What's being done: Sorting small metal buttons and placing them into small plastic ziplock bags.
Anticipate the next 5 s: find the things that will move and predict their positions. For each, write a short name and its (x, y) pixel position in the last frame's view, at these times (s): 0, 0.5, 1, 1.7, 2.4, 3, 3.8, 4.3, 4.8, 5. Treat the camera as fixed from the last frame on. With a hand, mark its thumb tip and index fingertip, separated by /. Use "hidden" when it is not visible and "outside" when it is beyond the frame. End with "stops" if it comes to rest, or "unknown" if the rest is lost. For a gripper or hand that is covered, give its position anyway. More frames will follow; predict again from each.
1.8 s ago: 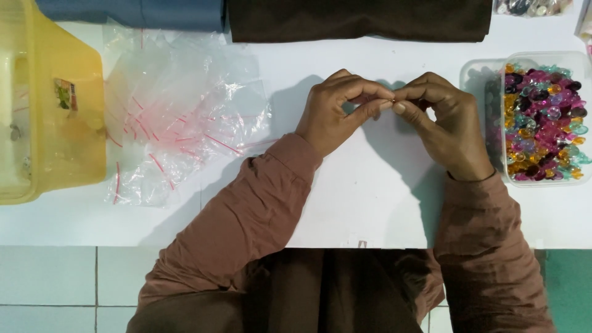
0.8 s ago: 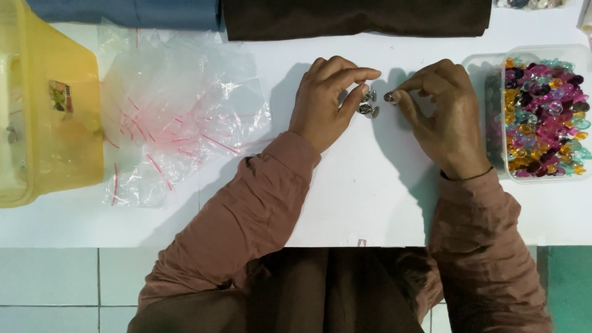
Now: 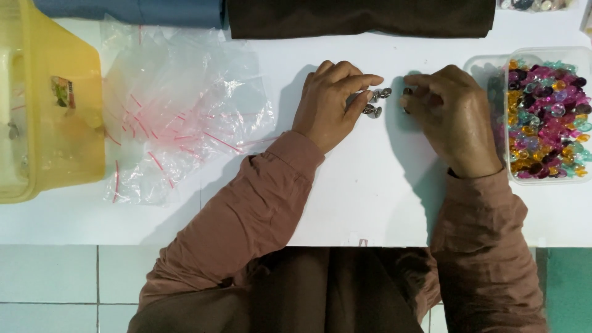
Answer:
right hand: (405, 103)/(408, 80) (403, 101)/(399, 91) (405, 97)/(398, 81) (393, 101)/(392, 94) (411, 96)/(402, 86) (412, 118)/(417, 94) (396, 107)/(402, 92) (389, 110)/(386, 101) (377, 118)/(374, 98) (382, 115)/(381, 97)

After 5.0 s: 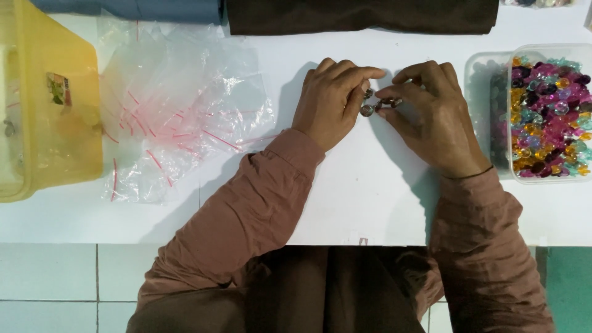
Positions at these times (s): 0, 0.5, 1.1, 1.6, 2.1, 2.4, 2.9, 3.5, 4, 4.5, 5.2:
bunch of small metal buttons: (376, 104) (384, 99) (382, 101) (381, 101) (381, 104) (392, 81) stops
small clear ziplock bag: hidden hidden hidden hidden hidden hidden hidden hidden (171, 114) (169, 104) outside
left hand: (361, 86)/(381, 78) (370, 102)/(385, 77) (368, 106)/(392, 76) (368, 114)/(396, 69) (351, 114)/(395, 66) (350, 112)/(393, 64) (357, 102)/(381, 51) (169, 138)/(115, 107) (218, 151)/(190, 127) (199, 156)/(175, 130) (345, 7)/outside
right hand: (382, 113)/(381, 95) (392, 111)/(394, 86) (391, 115)/(386, 89) (385, 120)/(382, 87) (381, 121)/(375, 90) (381, 120)/(379, 79) (370, 114)/(370, 67) (250, 118)/(227, 84) (169, 112)/(158, 101) (151, 80)/(156, 81) (381, 30)/(404, 19)

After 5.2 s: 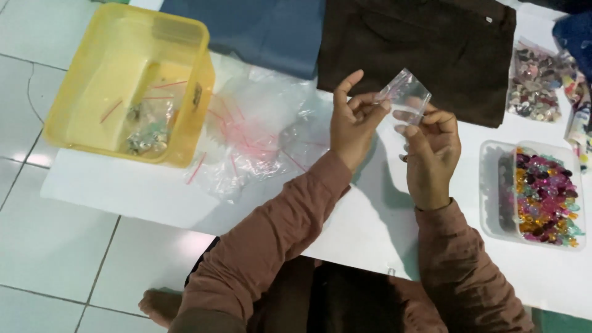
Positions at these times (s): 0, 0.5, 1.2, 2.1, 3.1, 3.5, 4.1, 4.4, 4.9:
small clear ziplock bag: (403, 96) (404, 117) (392, 132) (387, 134) (385, 125) (386, 127) (382, 130) (382, 132) (388, 129)
left hand: (386, 105)/(358, 75) (398, 119)/(400, 110) (403, 127)/(392, 125) (396, 142)/(392, 131) (396, 135)/(411, 106) (395, 141)/(405, 115) (390, 140)/(402, 114) (386, 142)/(404, 111) (391, 144)/(406, 109)
right hand: (411, 125)/(426, 122) (406, 123)/(431, 98) (404, 123)/(411, 112) (398, 131)/(400, 132) (390, 133)/(393, 124) (390, 134)/(396, 123) (377, 139)/(384, 130) (386, 132)/(385, 132) (392, 138)/(395, 137)

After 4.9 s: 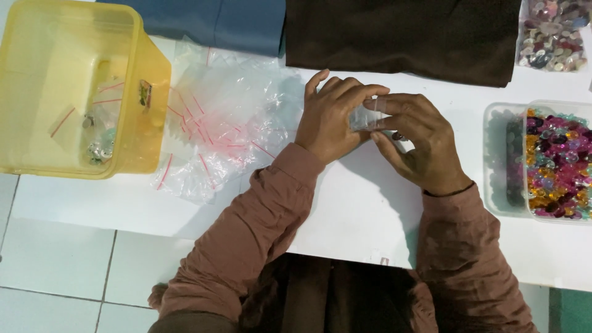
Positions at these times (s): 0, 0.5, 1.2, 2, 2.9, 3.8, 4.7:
bunch of small metal buttons: (399, 136) (399, 136) (399, 136) (422, 140) (418, 162) (388, 144) (387, 149)
small clear ziplock bag: (366, 117) (366, 112) (366, 111) (392, 123) (387, 133) stops
left hand: (375, 130)/(386, 90) (380, 128)/(387, 85) (377, 122)/(382, 88) (402, 138)/(406, 104) (402, 154)/(407, 113) (402, 149)/(408, 108) (408, 148)/(408, 112)
right hand: (370, 130)/(373, 127) (379, 122)/(374, 113) (367, 131)/(367, 110) (411, 141)/(409, 115) (431, 130)/(425, 132) (418, 141)/(406, 139) (422, 126)/(403, 126)

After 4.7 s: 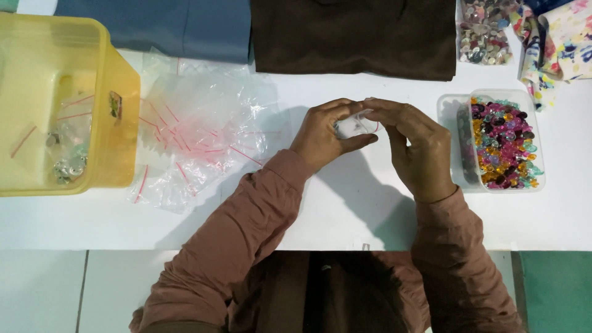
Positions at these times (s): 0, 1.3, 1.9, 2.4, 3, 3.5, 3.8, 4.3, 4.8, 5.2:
bunch of small metal buttons: (353, 125) hidden (334, 155) (343, 129) (352, 134) (353, 134) (350, 135) (353, 135) (348, 130) (358, 119)
small clear ziplock bag: (356, 125) (361, 127) (340, 137) (358, 116) (367, 121) (355, 125) (353, 126) (354, 125) (352, 119) (366, 104)
left hand: (373, 138)/(370, 106) (369, 129)/(371, 105) (334, 96)/(357, 89) (364, 143)/(364, 111) (371, 145)/(363, 140) (359, 115)/(356, 110) (357, 115)/(354, 113) (356, 113)/(354, 115) (350, 109)/(347, 115) (352, 106)/(347, 91)
right hand: (383, 115)/(366, 116) (384, 105)/(377, 98) (351, 137)/(360, 111) (383, 104)/(388, 93) (380, 106)/(382, 109) (365, 114)/(368, 116) (362, 117)/(368, 120) (366, 113)/(367, 118) (366, 113)/(370, 118) (388, 96)/(388, 102)

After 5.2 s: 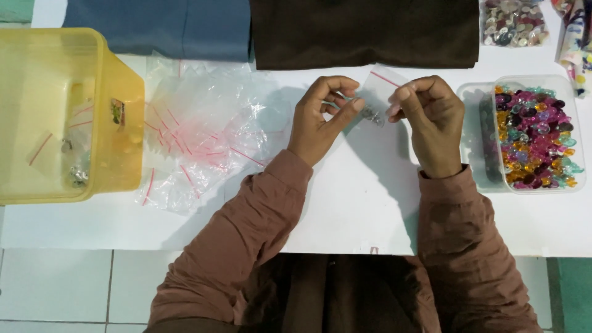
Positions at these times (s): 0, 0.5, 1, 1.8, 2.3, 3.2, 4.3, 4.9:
bunch of small metal buttons: (369, 115) (360, 132) (356, 137) (361, 128) (375, 94) (364, 120) (364, 109) (362, 117)
small clear ziplock bag: (378, 97) (365, 113) (361, 121) (365, 116) (385, 90) (358, 126) (369, 101) (364, 124)
left hand: (361, 102)/(355, 84) (359, 99)/(368, 105) (365, 111)/(364, 103) (358, 102)/(363, 102) (343, 88)/(353, 86) (358, 109)/(360, 101) (360, 116)/(358, 92) (360, 118)/(355, 85)
right hand: (403, 89)/(403, 94) (397, 91)/(398, 84) (373, 105)/(377, 104) (379, 101)/(383, 104) (410, 86)/(409, 90) (377, 104)/(379, 105) (364, 120)/(369, 110) (376, 116)/(371, 110)

